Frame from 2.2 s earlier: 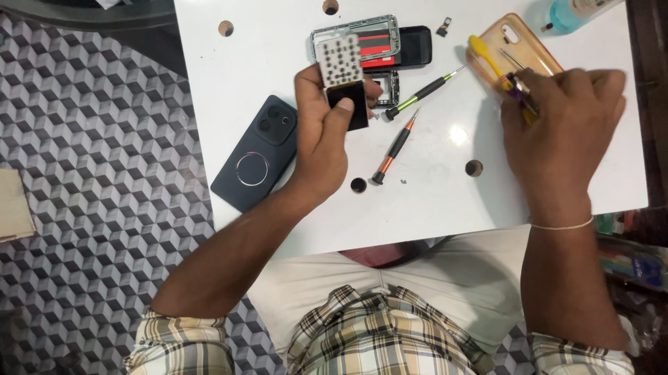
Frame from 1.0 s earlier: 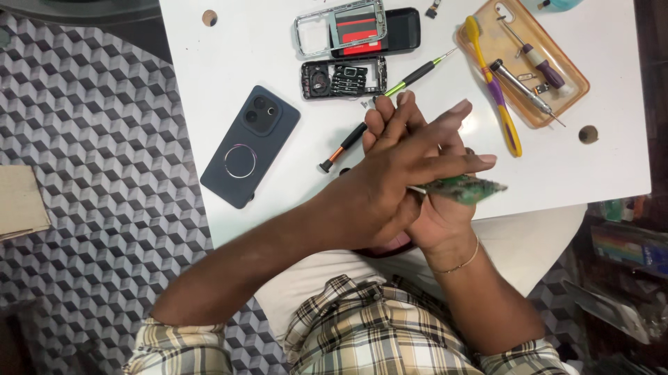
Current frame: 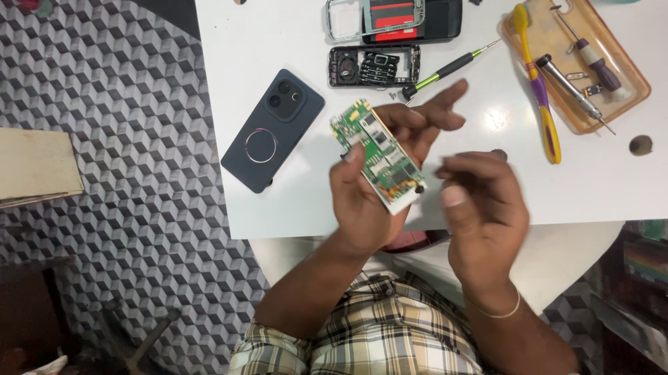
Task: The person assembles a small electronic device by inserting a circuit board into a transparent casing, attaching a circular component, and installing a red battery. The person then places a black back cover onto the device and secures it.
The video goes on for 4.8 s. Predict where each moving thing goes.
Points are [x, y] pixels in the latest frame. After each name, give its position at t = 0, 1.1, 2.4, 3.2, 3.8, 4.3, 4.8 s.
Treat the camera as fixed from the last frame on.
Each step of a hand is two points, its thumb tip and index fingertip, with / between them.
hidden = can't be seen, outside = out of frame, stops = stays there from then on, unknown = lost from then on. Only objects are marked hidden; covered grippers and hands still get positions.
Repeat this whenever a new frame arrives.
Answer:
green circuit board with screen: [378, 154] [489, 138] [513, 131] [537, 126] [349, 131] [358, 135] [460, 106]
black phone housing frame: [374, 66] [374, 66] [359, 90] [306, 103] [334, 119] [341, 128] [334, 120]
round speaker in black holder: [347, 67] hidden [337, 88] [296, 75] [339, 93] [333, 91] [327, 89]
left hand: [360, 148]/[419, 142] [365, 92]/[380, 71] [352, 115]/[329, 68] [255, 64]/[332, 38] [308, 68]/[382, 75] [320, 70]/[394, 94] [290, 66]/[364, 75]
right hand: [453, 189]/[457, 163] [513, 155]/[513, 134] [533, 155]/[534, 136] [593, 112]/[599, 99] [364, 98]/[371, 66] [367, 103]/[366, 74] [476, 67]/[487, 29]

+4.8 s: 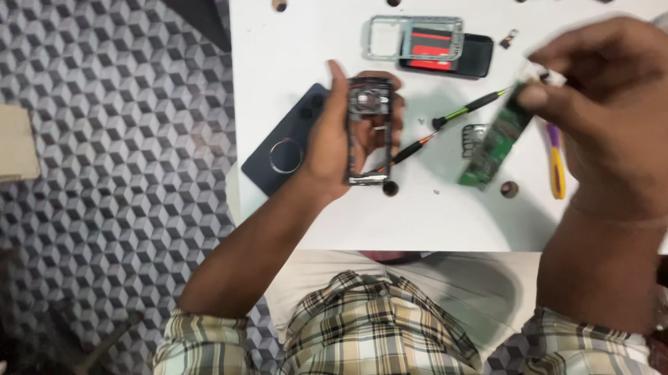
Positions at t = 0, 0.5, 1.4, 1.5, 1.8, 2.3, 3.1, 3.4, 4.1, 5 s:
green circuit board with screen: [501, 135] [477, 185] [473, 192] stops
black phone housing frame: [369, 130] [363, 127] [371, 128] [372, 127] [377, 102] [388, 123] [350, 149] stops
phone keypad: [474, 141] [474, 141] [471, 134] [475, 138] outside [629, 170] [633, 175] [486, 154] [429, 113] [423, 110]
silver phone front casing: [415, 39] [415, 39] [415, 39] [415, 39] [415, 39] [415, 39] [394, 19] [406, 67] [393, 80] [401, 83]
left hand: [328, 70]/[396, 88] [318, 68]/[390, 82] [321, 68]/[398, 81] [325, 67]/[398, 81] [413, 108]/[378, 84] [428, 122]/[393, 81] [399, 50]/[379, 16] [406, 87]/[417, 62] [356, 94]/[380, 43] [348, 102]/[405, 58]
right hand: [515, 100]/[533, 67] [483, 163]/[490, 141] [489, 149]/[512, 140] [497, 152]/[525, 152] [663, 172]/outside [624, 188]/[655, 183] [629, 184]/[642, 184] [494, 171]/[491, 157] [418, 140]/[456, 99] [404, 139]/[453, 102]

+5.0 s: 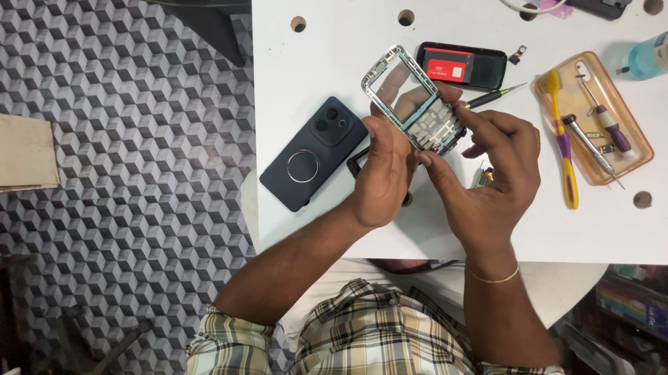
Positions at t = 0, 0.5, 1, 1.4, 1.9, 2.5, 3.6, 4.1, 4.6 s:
green circuit board with screen: [484, 178] [484, 178] [484, 178] [484, 178] [484, 178] [494, 191] [464, 131] [450, 127] [443, 125]
phone keypad: [434, 126] [436, 130] [450, 136] [446, 135] [396, 99] [416, 106] hidden hidden hidden
silver phone front casing: [413, 101] [415, 102] [431, 105] [428, 105] [372, 78] [395, 78] [427, 99] [430, 103] [430, 107]
left hand: [363, 120]/[416, 76] [367, 116]/[415, 74] [426, 125]/[434, 82] [429, 130]/[432, 90] [382, 94]/[381, 59] [404, 98]/[403, 76] [435, 143]/[441, 112] [422, 134]/[441, 116] [428, 131]/[441, 122]
right hand: [415, 153]/[463, 118] [437, 147]/[466, 115] [449, 144]/[484, 122] [446, 142]/[487, 120] [541, 157]/[593, 145] [483, 210]/[512, 188] [460, 163]/[484, 131] [448, 154]/[468, 128] [440, 155]/[465, 131]

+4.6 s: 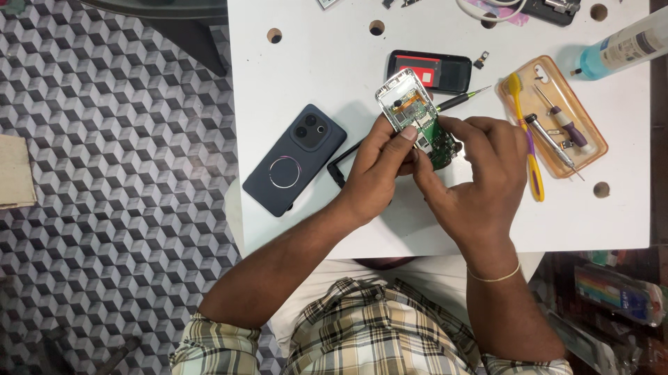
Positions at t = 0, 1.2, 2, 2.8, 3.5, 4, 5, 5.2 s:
green circuit board with screen: [422, 125] [413, 133] [413, 138] [337, 80] [332, 81] [328, 76] [356, 87] [355, 89]
black phone housing frame: [343, 167] [343, 167] [343, 167] [360, 154] [365, 143] [380, 137] [421, 164] [421, 164]
silver phone front casing: [409, 108] [410, 128] [410, 134] [336, 77] [332, 76] [327, 72] [355, 81] [355, 83]
orange and black screwdriver: [394, 162] [394, 162] [394, 162] [394, 162] [407, 183] [414, 197] stops
left hand: [408, 131]/[421, 123] [417, 134]/[420, 136] [419, 141]/[420, 144] [340, 80]/[345, 84] [335, 78]/[341, 85] [334, 74]/[340, 80] [365, 87]/[367, 86] [364, 86]/[368, 88]
right hand: [421, 154]/[443, 130] [446, 153]/[468, 146] [447, 164]/[458, 146] [398, 162]/[377, 139] [404, 155]/[389, 136] [408, 142]/[405, 121] [408, 143]/[414, 118] [406, 139]/[417, 116]

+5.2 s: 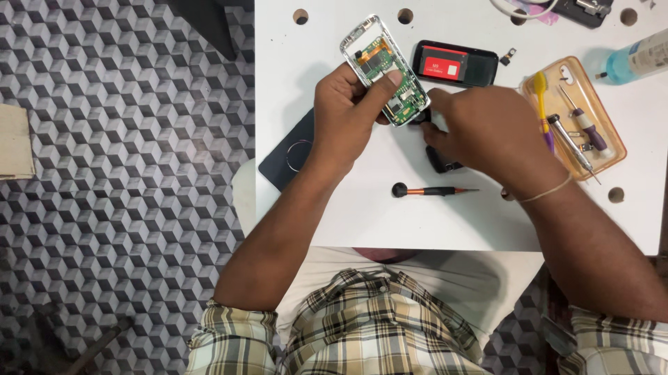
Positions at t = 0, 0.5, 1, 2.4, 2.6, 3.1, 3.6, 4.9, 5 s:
green circuit board with screen: [387, 75] [409, 104] [412, 111] [413, 97] [415, 98] [425, 86] [422, 90] [423, 98] [424, 99]
black phone housing frame: [440, 157] hidden hidden [496, 57] [465, 69] [431, 72] [415, 77] [419, 91] [421, 89]
silver phone front casing: [385, 70] [407, 98] [411, 105] [409, 90] [411, 92] [403, 76] [404, 86] [406, 99] [406, 100]
round speaker in black holder: [421, 117] [406, 58] [409, 63] [395, 54] [397, 57] [399, 55] [401, 52] [400, 70] [401, 69]
left hand: [395, 74]/[398, 76] [416, 103]/[416, 104] [419, 108]/[421, 107] [418, 98]/[420, 98] [420, 96]/[424, 98] [405, 92]/[426, 100] [366, 69]/[409, 108] [353, 72]/[400, 119] [353, 74]/[401, 120]
right hand: [428, 133]/[442, 110] [421, 69]/[428, 38] [425, 69]/[424, 41] [543, 14]/[504, 44] [456, 72]/[479, 35] [408, 86]/[441, 57] [404, 95]/[416, 54] [394, 112]/[431, 72] [391, 104]/[433, 68]

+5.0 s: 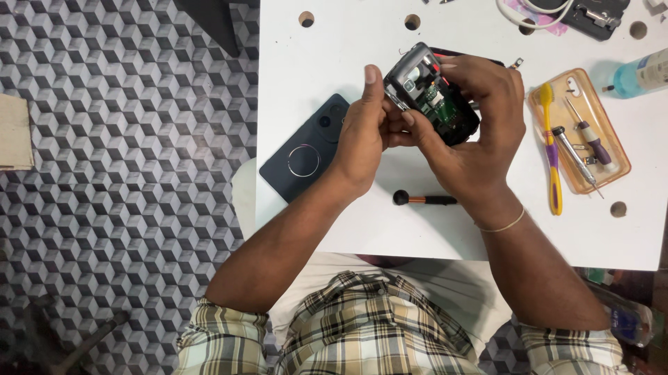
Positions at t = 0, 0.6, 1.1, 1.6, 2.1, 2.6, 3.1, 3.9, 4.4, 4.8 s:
green circuit board with screen: [434, 104] [430, 103] [427, 107] [428, 106] [429, 115] [429, 112] [419, 116] [409, 102] [416, 100] [411, 94]
black phone housing frame: [432, 95] [426, 97] [425, 102] [426, 100] [420, 98] [421, 98] [413, 101] [404, 97] [411, 96] [408, 91]
silver phone front casing: [415, 104] [415, 104] [416, 108] [412, 106] [410, 105] [413, 105] [407, 106] [406, 92] stops
round speaker in black holder: [412, 74] [408, 75] [401, 81] [407, 81] [407, 78] [411, 75] [398, 82] [376, 82] [379, 80] [373, 76]
left hand: [363, 76]/[408, 124] [362, 77]/[404, 126] [376, 76]/[405, 121] [363, 79]/[407, 119] [357, 81]/[400, 126] [366, 80]/[407, 125] [368, 75]/[397, 121] [358, 78]/[398, 105] [364, 78]/[381, 43] [362, 79]/[370, 38]
right hand: [401, 109]/[445, 74] [395, 119]/[431, 85] [389, 127]/[432, 79] [400, 116]/[442, 87] [401, 118]/[424, 94] [402, 118]/[424, 93] [386, 130]/[414, 88] [458, 94]/[439, 108] [477, 90]/[441, 80] [469, 95]/[439, 77]

